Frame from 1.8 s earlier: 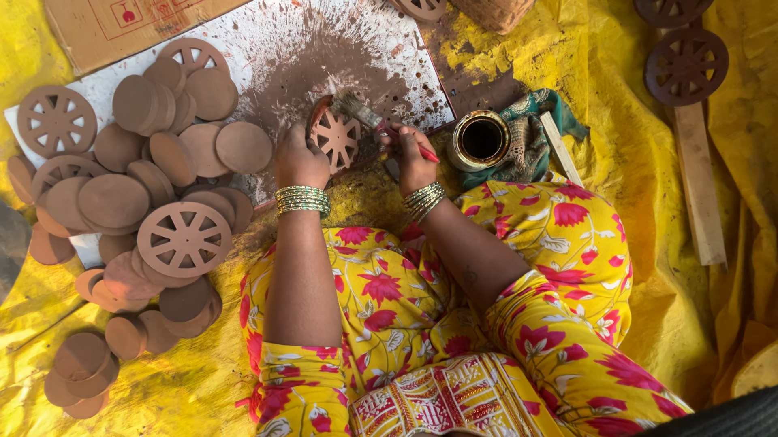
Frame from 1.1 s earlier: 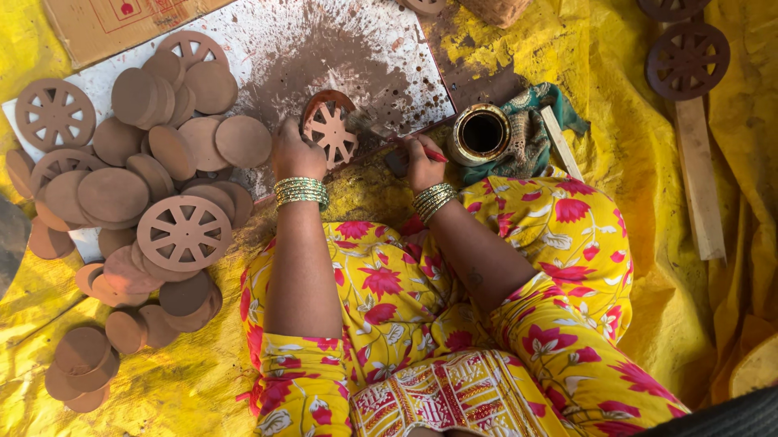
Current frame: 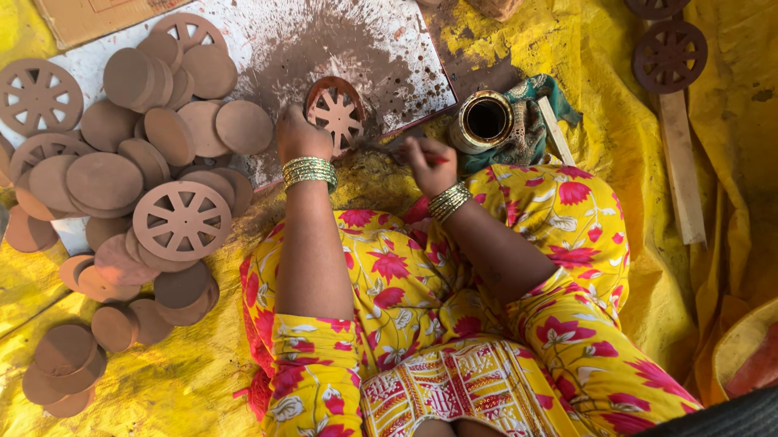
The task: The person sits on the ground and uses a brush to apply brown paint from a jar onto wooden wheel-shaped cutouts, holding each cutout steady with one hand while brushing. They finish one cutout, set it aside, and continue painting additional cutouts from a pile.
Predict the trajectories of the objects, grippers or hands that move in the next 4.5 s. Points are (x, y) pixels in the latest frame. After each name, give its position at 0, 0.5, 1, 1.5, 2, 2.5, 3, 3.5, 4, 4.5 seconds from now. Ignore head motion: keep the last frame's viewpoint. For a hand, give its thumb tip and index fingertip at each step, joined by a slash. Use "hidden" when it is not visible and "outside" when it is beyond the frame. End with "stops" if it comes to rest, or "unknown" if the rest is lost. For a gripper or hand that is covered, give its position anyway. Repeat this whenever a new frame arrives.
spoked wooden wheel cutout: (334, 117) (336, 116) (336, 114) (339, 114) (340, 115) (338, 119) (344, 117) (350, 116) (329, 123) (326, 120)
red-handled paintbrush: (396, 153) (386, 156) (391, 144) (382, 155) (382, 165) (377, 172) (384, 175) (378, 174) (379, 154) (362, 169)
left hand: (311, 124)/(303, 111) (313, 125)/(304, 114) (318, 125)/(306, 107) (322, 127)/(309, 106) (320, 125)/(308, 106) (312, 131)/(303, 112) (327, 126)/(321, 111) (322, 126)/(319, 113) (327, 136)/(329, 121) (315, 126)/(314, 114)
right hand: (407, 139)/(402, 144) (391, 167)/(391, 163) (403, 136)/(394, 144) (391, 157)/(385, 162) (394, 163)/(383, 168) (387, 176)/(377, 176) (392, 184)/(385, 178) (391, 194)/(384, 177) (387, 170)/(382, 152) (376, 191)/(368, 173)

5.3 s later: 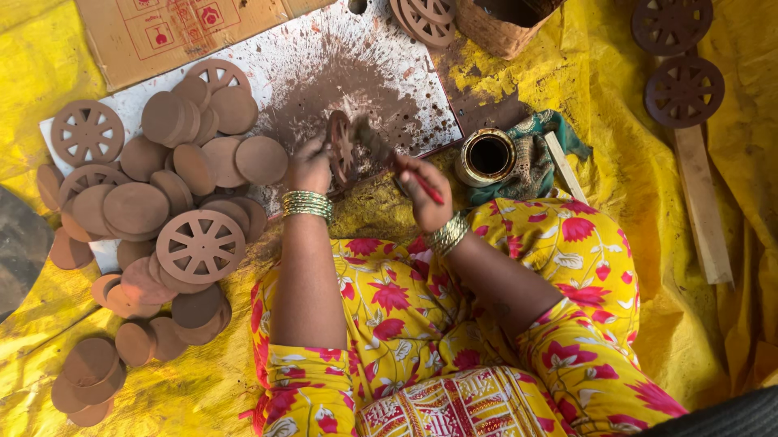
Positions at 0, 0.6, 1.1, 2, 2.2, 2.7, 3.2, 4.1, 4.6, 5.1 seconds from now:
spoked wooden wheel cutout: (340, 147) (358, 146) (355, 145) (348, 146) (346, 146) (350, 145) (352, 145) (356, 144) (359, 153) (359, 154)
red-handled paintbrush: (396, 161) (402, 159) (399, 181) (387, 202) (395, 150) (401, 162) (391, 200) (400, 202) (397, 171) (394, 172)
left hand: (326, 151)/(327, 142) (342, 141)/(344, 127) (339, 142)/(340, 132) (324, 146)/(326, 133) (323, 145)/(323, 136) (330, 141)/(327, 131) (330, 144)/(328, 135) (334, 145)/(332, 143) (343, 147)/(347, 134) (343, 146)/(346, 134)
right hand: (405, 174)/(401, 161) (412, 173)/(408, 158) (412, 190)/(404, 178) (396, 209)/(387, 197) (404, 164)/(400, 148) (407, 162)/(397, 160) (404, 202)/(393, 198) (408, 209)/(401, 201) (412, 185)/(404, 171) (402, 184)/(399, 169)

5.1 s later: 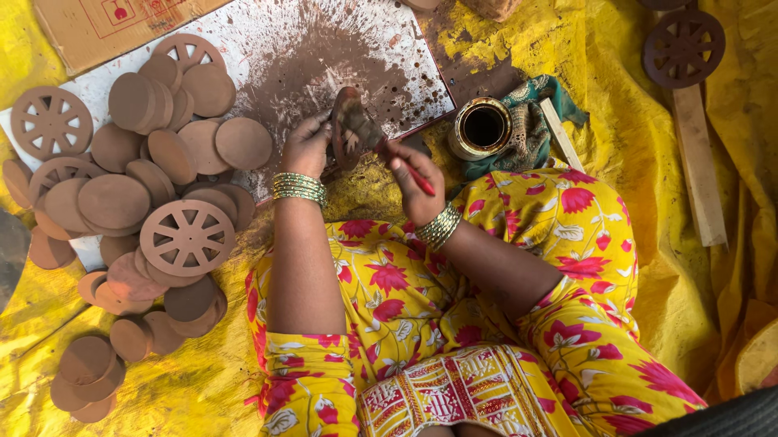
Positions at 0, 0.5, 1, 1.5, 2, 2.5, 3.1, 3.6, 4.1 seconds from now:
spoked wooden wheel cutout: (348, 131) (355, 121) (356, 117) (352, 125) (346, 121) (338, 100) (340, 107) (341, 113) (337, 112)
red-handled paintbrush: (385, 149) (379, 191) (396, 155) (399, 147) (523, 122) (492, 112) (495, 105) (490, 101) (495, 125)
left hand: (330, 123)/(332, 111) (329, 128)/(332, 122) (343, 112)/(341, 104) (333, 118)/(332, 109) (333, 113)/(327, 105) (321, 101)/(310, 88) (323, 103)/(312, 94) (327, 111)/(318, 100) (325, 113)/(315, 106)
right hand: (395, 162)/(391, 146) (391, 205)/(382, 192) (406, 172)/(400, 154) (406, 157)/(402, 142) (536, 128)/(526, 121) (486, 119)/(489, 112) (487, 106)/(491, 97) (484, 106)/(490, 98) (498, 126)/(497, 120)

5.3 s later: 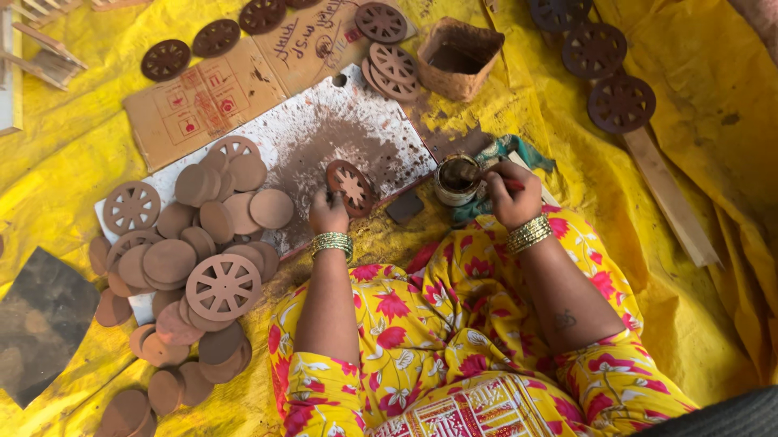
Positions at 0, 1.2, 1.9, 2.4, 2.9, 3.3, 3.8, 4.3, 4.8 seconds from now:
red-handled paintbrush: (485, 177) (490, 161) (436, 183) (387, 207) (388, 212) (385, 212) (388, 215) (395, 216) (394, 207)
left hand: (338, 191)/(332, 187) (337, 191)/(331, 184) (343, 193)/(338, 186) (335, 203)/(330, 193) stops
right hand: (494, 174)/(485, 176) (525, 163)/(511, 161) (454, 189)/(444, 182) (396, 212)/(388, 205) (395, 216)/(389, 210) (395, 220)/(388, 212) (396, 223)/(390, 216) (404, 215)/(395, 212) (405, 209)/(397, 203)

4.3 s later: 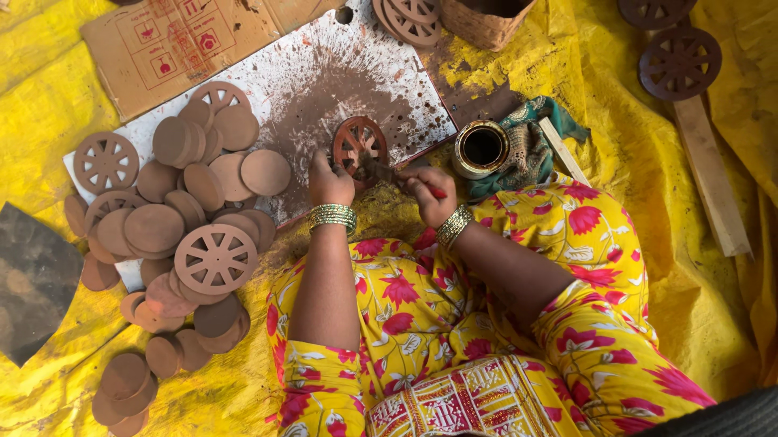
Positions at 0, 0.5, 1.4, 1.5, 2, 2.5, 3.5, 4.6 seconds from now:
red-handled paintbrush: (402, 181) (402, 170) (399, 179) (413, 156) (412, 156) (413, 159) (403, 165) (386, 174)
right hand: (412, 180)/(402, 176) (413, 173)/(404, 166) (411, 177)/(400, 175) (422, 165)/(412, 157) (423, 164)/(415, 154) (423, 165)/(416, 161) (411, 170)/(403, 162) (397, 183)/(390, 174)

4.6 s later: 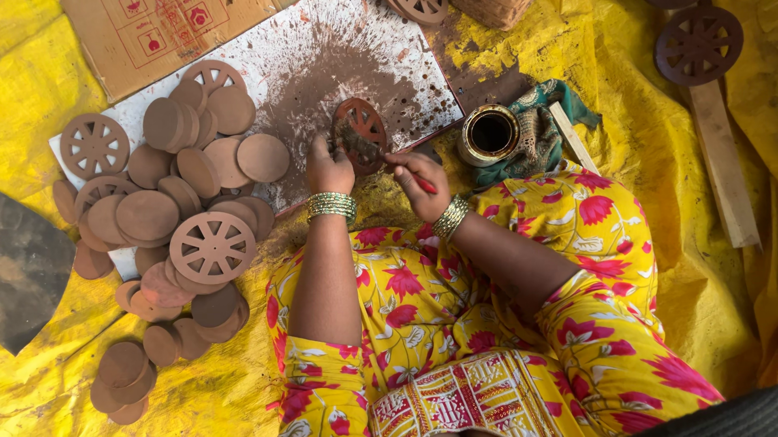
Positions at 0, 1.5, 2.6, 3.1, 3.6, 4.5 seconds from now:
red-handled paintbrush: (388, 160) (397, 173) (400, 170) (396, 176) (398, 182) (399, 191)
right hand: (399, 170)/(392, 160) (411, 179)/(400, 174) (410, 173)/(402, 170) (407, 186)/(399, 177) (409, 189)/(403, 182) (408, 194)/(397, 189)

